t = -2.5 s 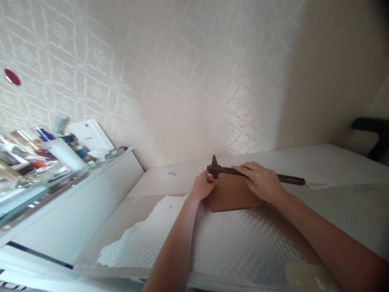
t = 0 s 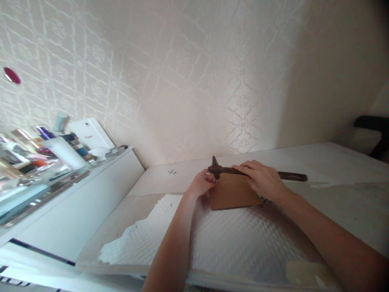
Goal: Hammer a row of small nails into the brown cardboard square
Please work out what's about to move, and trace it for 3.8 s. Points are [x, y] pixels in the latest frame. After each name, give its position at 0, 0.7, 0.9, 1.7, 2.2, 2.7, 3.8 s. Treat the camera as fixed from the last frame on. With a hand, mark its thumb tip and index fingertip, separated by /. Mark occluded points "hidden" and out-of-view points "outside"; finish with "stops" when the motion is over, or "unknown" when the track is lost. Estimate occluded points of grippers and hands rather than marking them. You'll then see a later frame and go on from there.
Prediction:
hammer with dark wooden handle: [253, 172] [251, 173] [253, 171] [253, 171] [252, 173] [256, 170] [284, 175]
left hand: [214, 187]/[216, 176] [214, 187]/[216, 176] [214, 187]/[216, 176] [214, 187]/[216, 176] [214, 186]/[216, 176] [214, 186]/[215, 175] [222, 194]/[212, 177]
right hand: [248, 173]/[233, 168] [247, 173]/[233, 169] [247, 172]/[234, 167] [248, 173]/[234, 167] [248, 174]/[233, 168] [249, 170]/[237, 164] [271, 169]/[270, 166]

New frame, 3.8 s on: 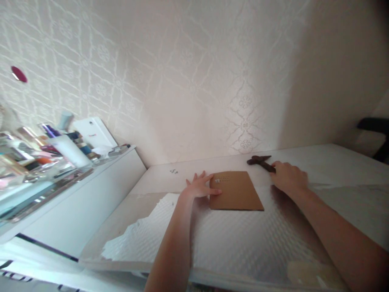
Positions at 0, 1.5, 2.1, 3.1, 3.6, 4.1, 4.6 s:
brown cardboard square: [235, 191] [235, 193] [236, 192] [229, 183] [234, 190] stops
small metal nail: hidden hidden [171, 172] hidden hidden hidden [224, 170]
left hand: [223, 193]/[214, 177] [169, 171]/[167, 172] [168, 173]/[166, 173] [289, 215]/[293, 211] unknown
right hand: [273, 170]/[272, 167] [235, 182]/[237, 174] stops

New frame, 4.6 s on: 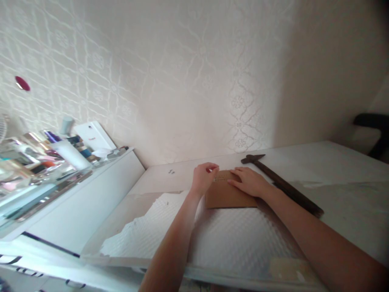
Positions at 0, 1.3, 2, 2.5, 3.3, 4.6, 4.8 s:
hammer with dark wooden handle: [278, 180] [278, 180] [278, 180] [278, 180] [278, 180] [264, 168] [253, 169]
small metal nail: [217, 170] [218, 180] stops
left hand: [216, 169]/[219, 168] [217, 179]/[219, 179] [217, 180]/[218, 179] [217, 180]/[218, 180] [218, 181]/[219, 180] [215, 176]/[218, 180] [212, 176]/[217, 175]
right hand: [229, 180]/[231, 173] [230, 180]/[231, 173] [230, 180]/[231, 172] [230, 180]/[231, 172] [230, 180]/[231, 173] [250, 163]/[246, 153] [244, 168]/[234, 160]

